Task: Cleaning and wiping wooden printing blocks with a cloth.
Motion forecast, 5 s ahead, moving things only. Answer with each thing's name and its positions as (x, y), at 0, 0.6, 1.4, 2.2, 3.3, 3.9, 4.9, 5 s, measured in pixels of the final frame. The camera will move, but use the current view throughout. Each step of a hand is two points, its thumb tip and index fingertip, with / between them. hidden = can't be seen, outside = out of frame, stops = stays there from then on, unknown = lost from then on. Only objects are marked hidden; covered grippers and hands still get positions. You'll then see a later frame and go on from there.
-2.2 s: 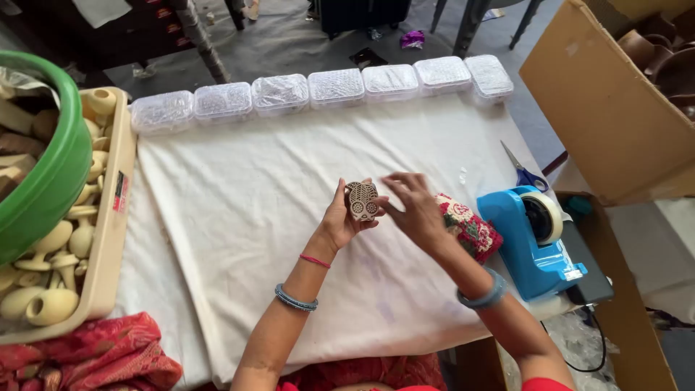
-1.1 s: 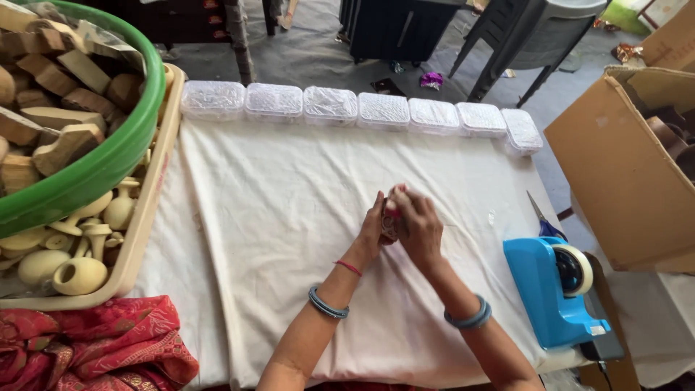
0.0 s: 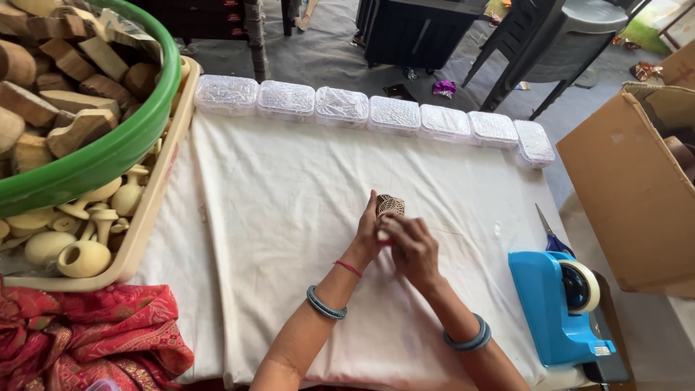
car-shaped wooden printing block: (390, 209) (399, 223) (401, 220) (413, 198) (409, 203) (400, 202) (399, 223) (394, 221)
red floral cloth: (389, 230) (419, 220) (421, 231) (435, 227) (439, 222) (434, 226) (431, 232) (413, 238)
left hand: (373, 191)/(396, 204) (390, 193)/(416, 203) (393, 191)/(405, 204) (397, 207)/(394, 193) (394, 199)/(397, 189) (378, 193)/(387, 186) (382, 193)/(410, 196) (388, 197)/(409, 198)
right hand: (395, 239)/(383, 224) (420, 223)/(416, 202) (410, 217)/(415, 205) (426, 208)/(438, 198) (439, 216)/(440, 202) (436, 207)/(437, 197) (425, 215)/(431, 205) (400, 228)/(404, 204)

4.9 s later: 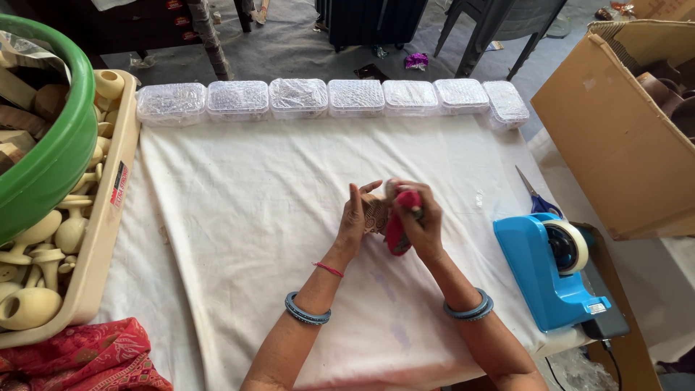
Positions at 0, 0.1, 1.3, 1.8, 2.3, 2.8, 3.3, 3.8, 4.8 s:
car-shaped wooden printing block: (374, 213) (368, 211) (353, 203) (360, 200) (352, 205) (363, 206) (351, 198) (368, 216) (352, 204)
red floral cloth: (402, 219) (384, 228) (371, 242) (370, 239) (365, 229) (377, 233) (369, 249) (392, 231) (370, 234)
left hand: (348, 184)/(381, 183) (355, 188)/(382, 185) (321, 183)/(354, 182) (351, 183)/(363, 178) (332, 184)/(366, 181) (357, 187)/(368, 179) (327, 178)/(348, 174) (361, 186)/(375, 187) (337, 177)/(354, 183)
right hand: (397, 201)/(400, 189) (373, 219)/(373, 193) (369, 231)/(365, 212) (378, 235)/(360, 210) (364, 235)/(354, 213) (371, 224)/(371, 189) (361, 243)/(354, 224) (382, 204)/(379, 190) (364, 232)/(364, 201)

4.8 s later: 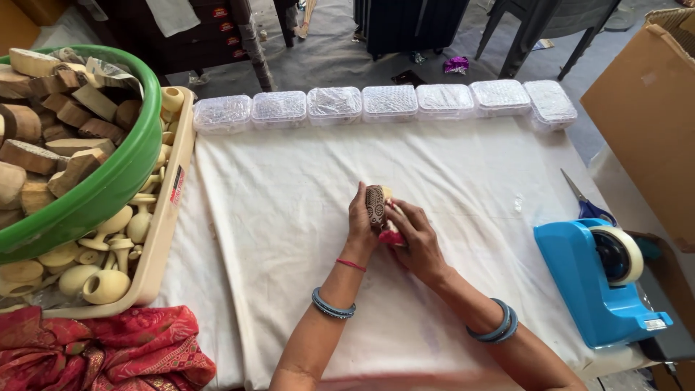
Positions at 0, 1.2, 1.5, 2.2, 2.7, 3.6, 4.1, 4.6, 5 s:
car-shaped wooden printing block: (377, 207) (406, 195) (411, 204) (395, 194) (394, 203) (414, 213) (412, 206) (403, 205) (396, 200)
red floral cloth: (391, 237) (422, 226) (427, 227) (409, 225) (405, 228) (439, 219) (429, 226) (419, 211) (424, 211)
left hand: (362, 182)/(379, 187) (406, 202)/(402, 181) (414, 208)/(412, 192) (409, 195)/(400, 190) (378, 187)/(402, 186) (411, 201)/(427, 198) (400, 197)/(399, 185) (408, 213)/(404, 191) (387, 191)/(394, 189)
right hand: (387, 235)/(385, 205) (416, 202)/(426, 187) (423, 199)/(430, 190) (406, 222)/(412, 186) (401, 214)/(412, 185) (454, 182)/(443, 187) (412, 209)/(424, 195) (416, 207)/(425, 191) (438, 199)/(435, 196)

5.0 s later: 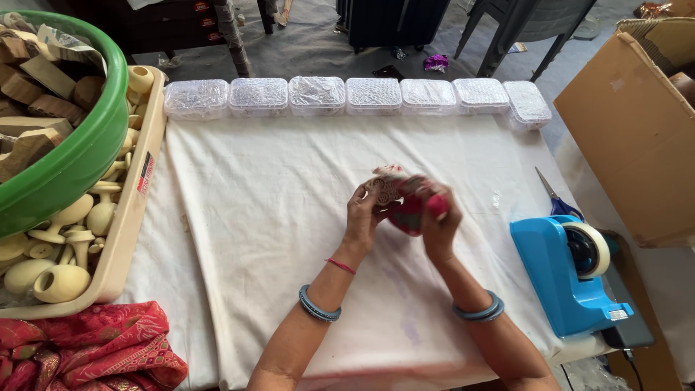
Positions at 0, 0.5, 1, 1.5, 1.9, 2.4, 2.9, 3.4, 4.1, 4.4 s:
car-shaped wooden printing block: (383, 192) (385, 185) (370, 175) (402, 187) (453, 179) stops
red floral cloth: (413, 204) (393, 196) (416, 249) (412, 247) (412, 247) (412, 247) (407, 258) (407, 246) stops
left hand: (376, 183)/(383, 181) (375, 184)/(382, 170) (350, 177)/(358, 162) (389, 190)/(397, 169) (398, 195)/(412, 196) (398, 197)/(409, 195) (377, 186)/(387, 180) (374, 170)/(370, 158) outside outside
right hand: (428, 192)/(424, 189) (396, 212)/(388, 187) (410, 211)/(396, 216) (396, 205)/(422, 166) (445, 194)/(468, 157) (423, 192)/(431, 175) (388, 226)/(386, 217) (402, 209)/(403, 204) stops

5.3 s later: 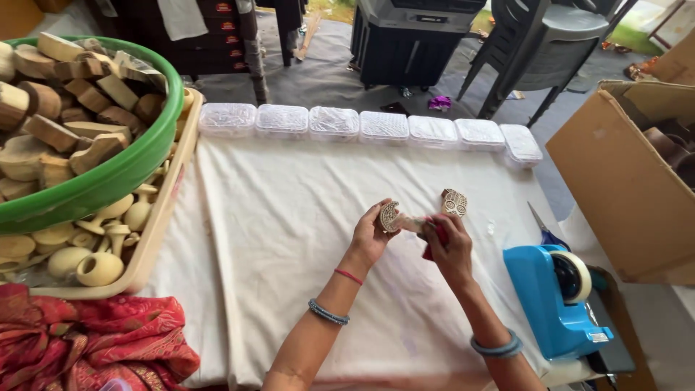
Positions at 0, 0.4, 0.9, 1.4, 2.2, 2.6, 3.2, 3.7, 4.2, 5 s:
red floral cloth: (430, 232) (389, 232) (401, 223) (407, 228) (398, 227) (402, 234) (390, 247) (394, 243) (398, 243) (406, 244)
rounded carved wooden printing block: (389, 217) (387, 218) (386, 226) (390, 224) (386, 225) (372, 219) (371, 229) (373, 230) (382, 239) (391, 228)
left hand: (376, 206)/(388, 199) (375, 210)/(388, 203) (376, 209)/(389, 205) (381, 209)/(394, 202) (375, 206)/(391, 203) (363, 201)/(376, 203) (355, 207)/(369, 205) (355, 204)/(375, 205) (373, 207)/(392, 210) (382, 217)/(388, 216)
right hand: (426, 227)/(430, 219) (386, 238)/(382, 226) (399, 229)/(395, 217) (399, 230)/(396, 213) (392, 226)/(393, 216) (392, 231)/(390, 223) (385, 241)/(384, 227) (388, 235)/(387, 224) (385, 239)/(389, 223) (389, 240)/(400, 214)

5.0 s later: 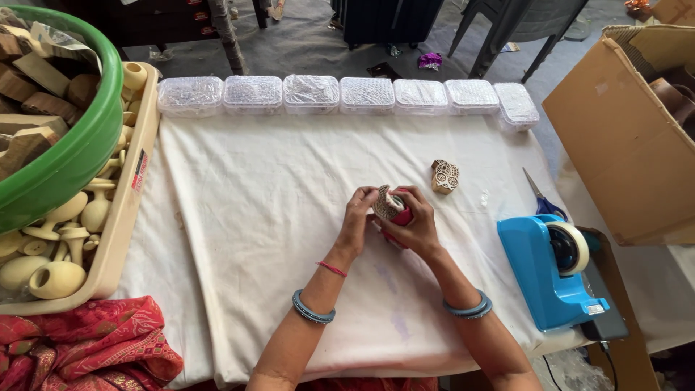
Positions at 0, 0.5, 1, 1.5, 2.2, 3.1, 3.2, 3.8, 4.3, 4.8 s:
red floral cloth: (400, 220) (416, 210) (393, 200) (418, 204) (414, 207) (404, 209) (402, 210) (417, 208) (401, 210) (383, 212)
rounded carved wooden printing block: (384, 203) (396, 195) (381, 191) (386, 182) (401, 195) (386, 186) (387, 185) (393, 186) (387, 194) (370, 201)
left hand: (374, 191)/(381, 190) (386, 195)/(386, 197) (377, 190)/(378, 193) (390, 195)/(382, 194) (402, 209)/(396, 179) (391, 200)/(382, 172) (390, 199)/(380, 170) (388, 199)/(382, 193) (381, 189)/(391, 186) (358, 181)/(369, 173)
right hand: (382, 216)/(394, 188) (407, 196)/(411, 181) (389, 206)/(388, 186) (421, 191)/(420, 176) (415, 195)/(409, 182) (407, 202)/(398, 191) (399, 209)/(390, 195) (419, 192)/(414, 181) (393, 203)/(400, 181) (391, 223)/(380, 210)

